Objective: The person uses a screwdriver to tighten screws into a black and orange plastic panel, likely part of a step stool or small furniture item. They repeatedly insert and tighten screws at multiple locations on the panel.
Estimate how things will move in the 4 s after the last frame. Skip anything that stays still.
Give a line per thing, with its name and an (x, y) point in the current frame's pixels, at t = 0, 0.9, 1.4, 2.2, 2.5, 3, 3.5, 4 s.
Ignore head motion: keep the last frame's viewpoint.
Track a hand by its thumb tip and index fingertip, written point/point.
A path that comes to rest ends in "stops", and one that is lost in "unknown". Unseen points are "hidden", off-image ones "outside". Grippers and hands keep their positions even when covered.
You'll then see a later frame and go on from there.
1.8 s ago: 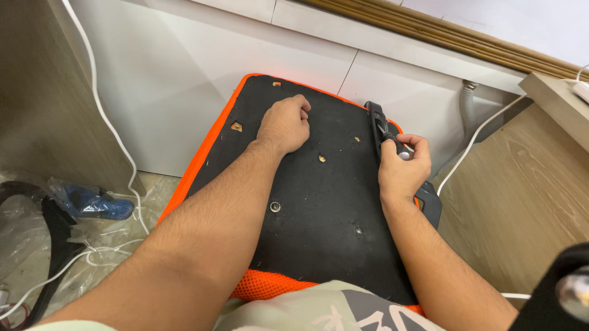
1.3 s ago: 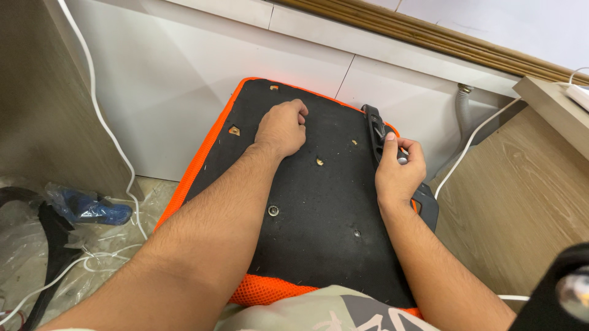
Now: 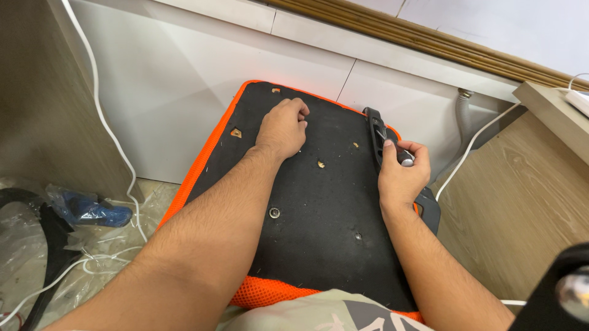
left hand: (303, 123)/(305, 116) (305, 121)/(308, 116) (309, 121)/(310, 116) (294, 121)/(296, 114) (294, 121)/(295, 115) (295, 124)/(296, 118) (288, 133)/(289, 127) (305, 141)/(307, 134)
right hand: (390, 142)/(399, 146) (390, 143)/(399, 142) (387, 153)/(398, 139) (384, 137)/(393, 134) (378, 140)/(388, 138) (379, 137)/(387, 142) (378, 138)/(384, 140) (375, 137)/(382, 139)

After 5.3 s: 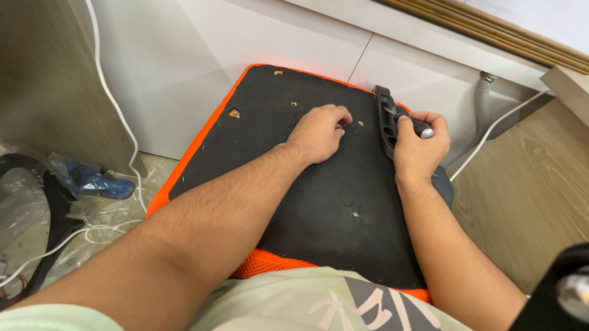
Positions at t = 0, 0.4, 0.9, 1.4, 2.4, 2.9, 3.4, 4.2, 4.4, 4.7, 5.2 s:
black and red screwdriver: (412, 124) (417, 125) (424, 121) (423, 124) (411, 128) (402, 127) (401, 129) (407, 124) (410, 121) (373, 123) (349, 128)
left hand: (342, 129)/(347, 124) (343, 131)/(349, 124) (342, 121)/(348, 120) (333, 121)/(341, 119) (315, 100)/(319, 91) (295, 106)/(295, 98) (293, 100)/(297, 94) (294, 103)/(298, 96) (295, 104)/(299, 97) (294, 103)/(298, 96) (290, 106)/(289, 99)
right hand: (404, 116)/(413, 116) (412, 109)/(415, 119) (420, 110)/(429, 116) (416, 115)/(429, 113) (404, 118)/(412, 117) (392, 121)/(398, 120) (392, 122)/(399, 121) (402, 118)/(414, 117) (414, 114)/(431, 112) (372, 122)/(385, 114) (356, 130)/(365, 119)

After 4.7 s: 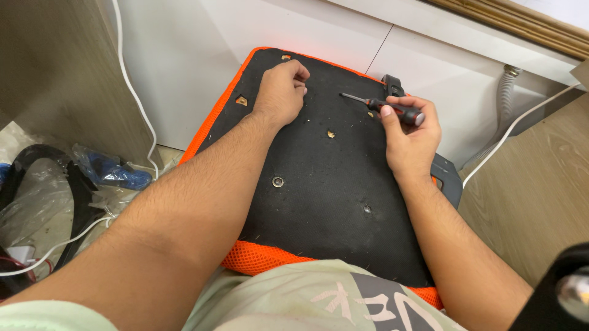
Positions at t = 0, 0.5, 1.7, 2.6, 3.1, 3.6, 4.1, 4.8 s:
black and red screwdriver: (387, 109) (360, 114) stops
right hand: (386, 107)/(400, 99) (367, 117)/(377, 105) (362, 118)/(371, 106) (363, 127)/(368, 114) (366, 123)/(374, 111) (370, 115)/(373, 108) (370, 115)/(372, 113) (371, 116)/(372, 114)

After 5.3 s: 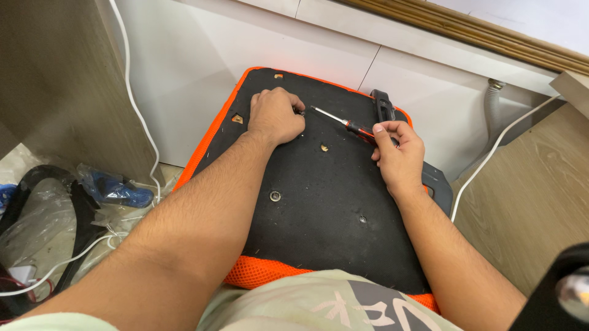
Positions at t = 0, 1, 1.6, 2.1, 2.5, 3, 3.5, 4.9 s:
right hand: (377, 126)/(376, 130) (372, 130)/(370, 132) (369, 130)/(370, 130) (367, 136)/(376, 127) (371, 129)/(375, 130) (368, 131)/(376, 128) (367, 132)/(377, 127) (361, 136)/(365, 137)

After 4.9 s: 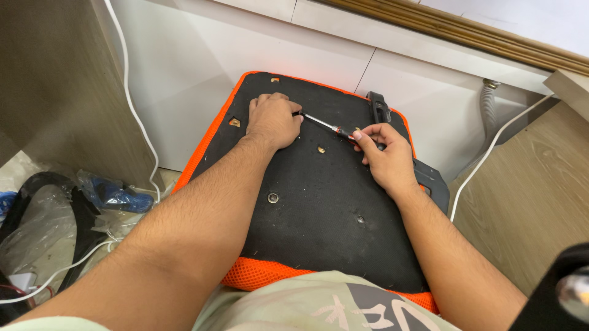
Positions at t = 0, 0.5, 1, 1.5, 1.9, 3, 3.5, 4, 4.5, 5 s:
black and red screwdriver: (346, 134) (344, 132) (356, 122) (378, 108) (394, 119) (400, 123) (388, 126) (378, 126) (373, 122) (373, 127)
left hand: (300, 119)/(299, 111) (300, 120)/(296, 109) (301, 121)/(300, 120) (324, 118)/(325, 116) (340, 135)/(340, 133) (393, 139)/(396, 109) (392, 133)/(390, 115) (387, 135)/(369, 126) (379, 131)/(373, 112) (375, 133)/(375, 116)
right hand: (356, 137)/(360, 138) (354, 139)/(358, 140) (364, 128)/(368, 126) (391, 119)/(391, 118) (401, 122)/(409, 122) (392, 127)/(417, 108) (379, 128)/(393, 113) (375, 128)/(381, 115) (375, 127)/(379, 111) (372, 131)/(376, 113)

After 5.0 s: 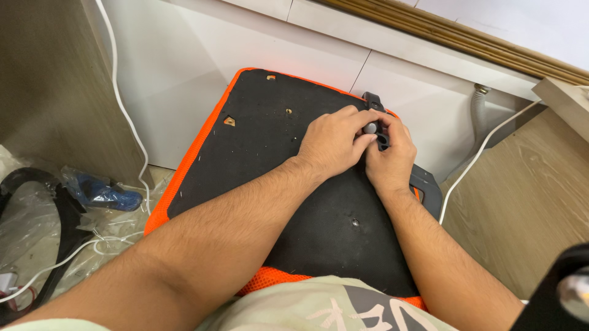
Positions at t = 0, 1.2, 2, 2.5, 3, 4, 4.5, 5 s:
black and red screwdriver: (372, 129) (370, 124) (367, 123) (353, 104) (349, 105) stops
left hand: (374, 135)/(375, 119) (375, 131)/(369, 119) (373, 132)/(356, 126) (352, 108)/(346, 99) (346, 112)/(341, 98) (348, 112)/(345, 99) (355, 115)/(346, 106) (349, 112)/(345, 99)
right hand: (370, 133)/(375, 115) (369, 129)/(374, 111) (365, 128)/(373, 112) (353, 113)/(360, 98) (347, 118)/(361, 101) (350, 120)/(357, 100) stops

